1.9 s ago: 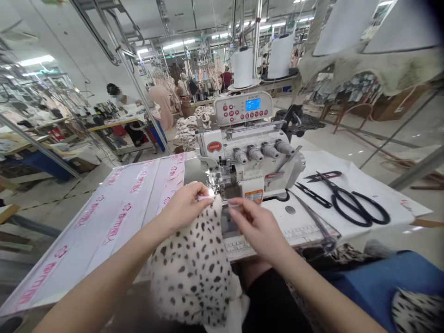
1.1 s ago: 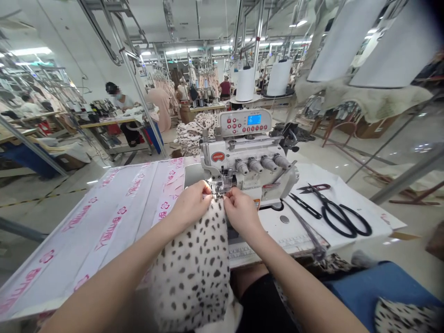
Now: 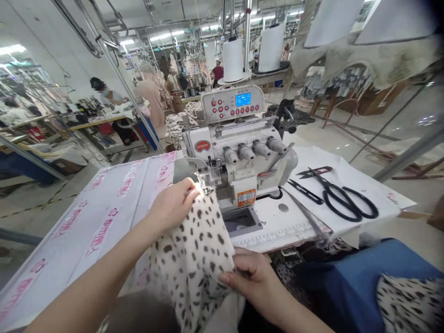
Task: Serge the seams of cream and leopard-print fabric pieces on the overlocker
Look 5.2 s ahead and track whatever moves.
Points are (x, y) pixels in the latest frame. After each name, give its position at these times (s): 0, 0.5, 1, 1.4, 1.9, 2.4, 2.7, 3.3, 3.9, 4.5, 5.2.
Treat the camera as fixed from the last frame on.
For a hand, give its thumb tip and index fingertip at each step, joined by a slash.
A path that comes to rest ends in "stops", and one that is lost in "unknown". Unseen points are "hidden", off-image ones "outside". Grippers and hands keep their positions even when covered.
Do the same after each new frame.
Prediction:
leopard-print fabric piece: (194, 254) (191, 248) (186, 243) (185, 256) (155, 232) (168, 211) (141, 247) (166, 284) (162, 298) (162, 325) (171, 320)
cream fabric piece: (229, 313) (225, 314) (230, 299) (227, 317) (201, 306) (199, 316) (196, 317) outside outside outside (227, 331)
left hand: (196, 190)/(190, 196) (191, 177)/(192, 179) (190, 162)/(193, 161) (163, 246)/(169, 229) (158, 309)/(141, 297) (138, 252)/(149, 229) outside/(106, 308) outside outside outside outside
right hand: (221, 276)/(236, 291) (215, 263)/(238, 273) (210, 237)/(211, 240) (207, 317)/(206, 319) outside outside outside outside outside outside outside

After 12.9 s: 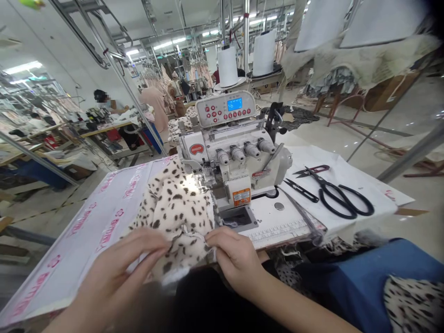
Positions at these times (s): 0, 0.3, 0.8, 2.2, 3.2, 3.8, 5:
leopard-print fabric piece: (177, 215) (170, 206) (170, 211) (174, 188) (173, 183) (173, 186) (181, 203)
cream fabric piece: (177, 275) (179, 275) (174, 265) (172, 219) (180, 241) (193, 274) (206, 268)
left hand: (174, 241)/(182, 232) (198, 214)/(205, 208) (197, 206)/(203, 202) (160, 225)/(159, 212) (173, 206)/(178, 198) (162, 214)/(167, 207) (192, 253)/(207, 243)
right hand: (221, 246)/(206, 250) (222, 247)/(206, 250) (221, 231)/(207, 232) (202, 231)/(197, 226) (182, 302)/(189, 304) outside (213, 232)/(209, 233)

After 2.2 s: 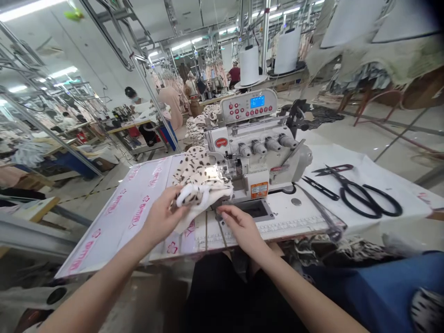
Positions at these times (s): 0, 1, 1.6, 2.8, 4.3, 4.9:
leopard-print fabric piece: (200, 176) (198, 172) (199, 174) (206, 189) (203, 193) (205, 209)
cream fabric piece: (198, 202) (203, 223) (212, 254) (228, 245) (227, 241) (241, 257)
left hand: (189, 206)/(187, 195) (198, 191)/(201, 186) (190, 197)/(192, 192) (216, 231)/(228, 225) (186, 225)/(197, 216) (225, 272)/(238, 266)
right hand: (224, 215)/(219, 211) (211, 265)/(216, 268) outside (233, 217)/(230, 217) (228, 224)/(229, 223) (234, 229)/(237, 242)

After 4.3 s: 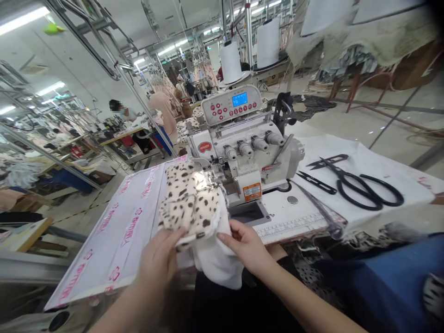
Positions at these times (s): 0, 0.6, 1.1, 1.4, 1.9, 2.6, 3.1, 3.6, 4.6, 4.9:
leopard-print fabric piece: (190, 203) (193, 222) (190, 204) (189, 203) (190, 199) (192, 224) (196, 237) (194, 217) (191, 224) (190, 218)
cream fabric piece: (219, 254) (234, 273) (228, 247) (231, 251) (224, 250) (229, 248) (226, 237) (227, 238) (226, 244) (228, 244)
left hand: (174, 241)/(184, 231) (217, 292)/(231, 283) (211, 242)/(216, 216) (208, 234)/(209, 211) (208, 226)/(221, 211) (212, 209)/(221, 201) (211, 195)/(208, 191) (204, 210)/(213, 194) (206, 200)/(216, 193) (207, 201)/(211, 196)
right hand: (219, 235)/(221, 233) (225, 241)/(230, 255) (224, 241)/(224, 258) (224, 239)/(232, 233) (220, 247)/(218, 252) (223, 237)/(235, 246) (222, 229)/(236, 239) (221, 229)/(234, 239) (220, 221)/(235, 228) (221, 221)/(233, 229)

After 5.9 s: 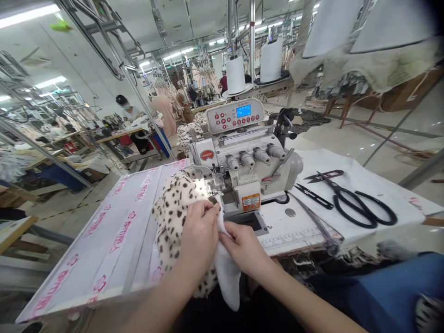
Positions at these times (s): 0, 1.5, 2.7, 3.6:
leopard-print fabric piece: (179, 217) (203, 240) (194, 236) (187, 264)
cream fabric piece: (228, 268) (241, 269) outside outside
left hand: (216, 211)/(221, 207) (207, 220)/(214, 211) outside/(208, 319) outside
right hand: (221, 233)/(230, 243) (225, 239)/(224, 246) (226, 330)/(217, 314) outside

